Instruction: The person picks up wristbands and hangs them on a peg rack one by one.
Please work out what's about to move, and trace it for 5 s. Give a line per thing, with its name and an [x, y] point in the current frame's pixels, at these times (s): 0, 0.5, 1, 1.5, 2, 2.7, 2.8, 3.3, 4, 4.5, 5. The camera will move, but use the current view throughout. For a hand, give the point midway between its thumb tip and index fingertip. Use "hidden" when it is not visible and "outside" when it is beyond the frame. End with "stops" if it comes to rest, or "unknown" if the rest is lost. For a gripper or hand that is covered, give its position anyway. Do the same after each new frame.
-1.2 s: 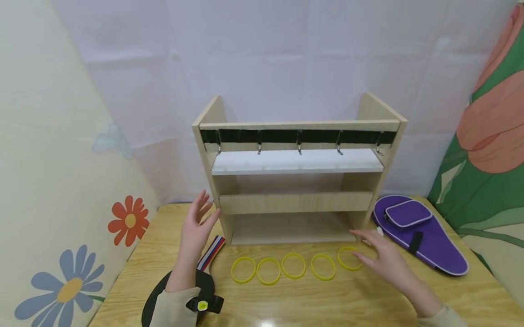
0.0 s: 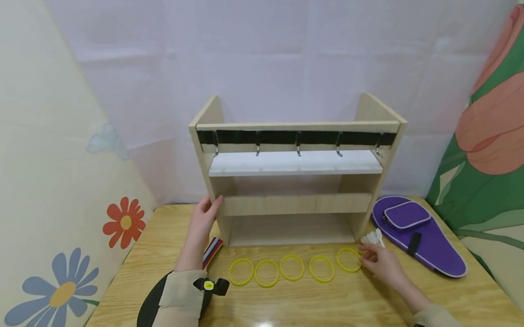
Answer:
yellow silicone wristband: [349, 259] [349, 260] [349, 260] [348, 257] [341, 249] [320, 233] [316, 232] [296, 219] [261, 192] [241, 173] [228, 163]
right hand: [341, 253] [339, 255] [340, 255] [340, 251] [333, 242] [312, 228] [308, 226] [293, 215] [260, 192] [240, 178] [224, 171]

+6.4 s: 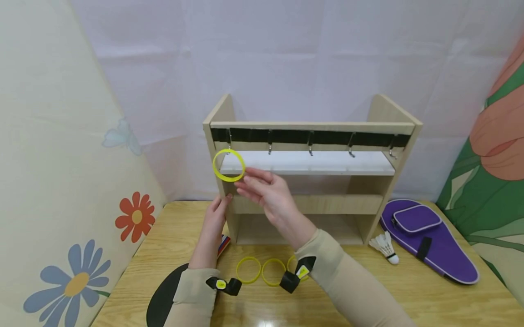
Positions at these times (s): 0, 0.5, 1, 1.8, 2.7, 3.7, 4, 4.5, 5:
right hand: [228, 174] [235, 183] [250, 198] [280, 224] [313, 241] [322, 254] [323, 256] [320, 260] [321, 261]

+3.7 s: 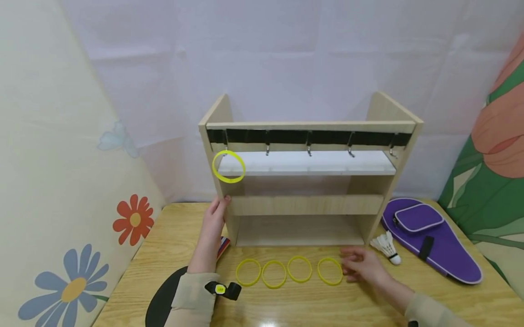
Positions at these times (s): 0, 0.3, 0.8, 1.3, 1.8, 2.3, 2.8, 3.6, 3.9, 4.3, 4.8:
yellow silicone wristband: [330, 271] [330, 271] [330, 271] [331, 271] [332, 272] [331, 258] [330, 249] [326, 238] [322, 235] [315, 229] [308, 216]
right hand: [323, 255] [323, 257] [321, 261] [322, 262] [322, 262] [323, 253] [322, 245] [319, 236] [314, 231] [308, 225] [302, 216]

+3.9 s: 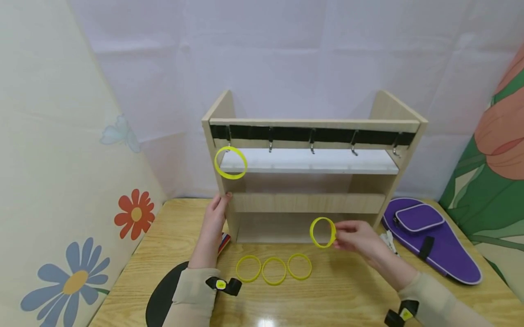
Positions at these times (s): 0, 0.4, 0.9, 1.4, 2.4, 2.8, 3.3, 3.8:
yellow silicone wristband: [323, 233] [317, 227] [310, 214] [300, 203] [290, 174] [281, 165] [276, 158] [274, 160]
right hand: [315, 229] [309, 222] [303, 213] [292, 204] [283, 181] [275, 173] [270, 168] [267, 170]

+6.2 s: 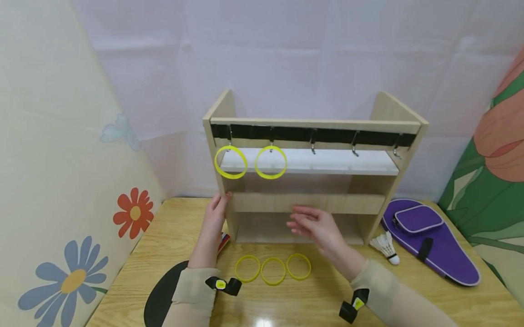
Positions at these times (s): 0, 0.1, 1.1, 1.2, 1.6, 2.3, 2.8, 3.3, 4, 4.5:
right hand: [277, 211] [278, 214] [292, 242] [293, 245] [294, 250] [294, 255] [292, 257] [291, 258] [294, 258] [295, 258]

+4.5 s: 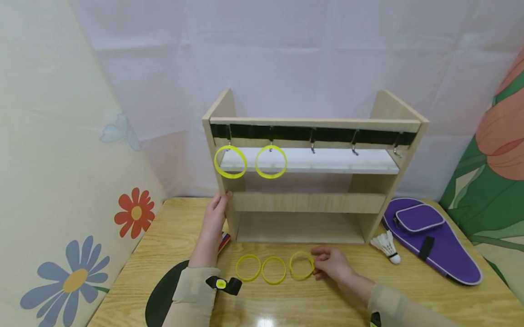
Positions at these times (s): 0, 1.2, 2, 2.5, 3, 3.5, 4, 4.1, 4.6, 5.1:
yellow silicone wristband: [302, 265] [310, 246] [312, 232] [316, 221] [320, 201] [319, 186] [322, 169] [321, 167] [319, 162] [316, 162]
right hand: [296, 257] [301, 246] [302, 233] [305, 222] [309, 205] [310, 193] [311, 179] [310, 177] [309, 172] [305, 172]

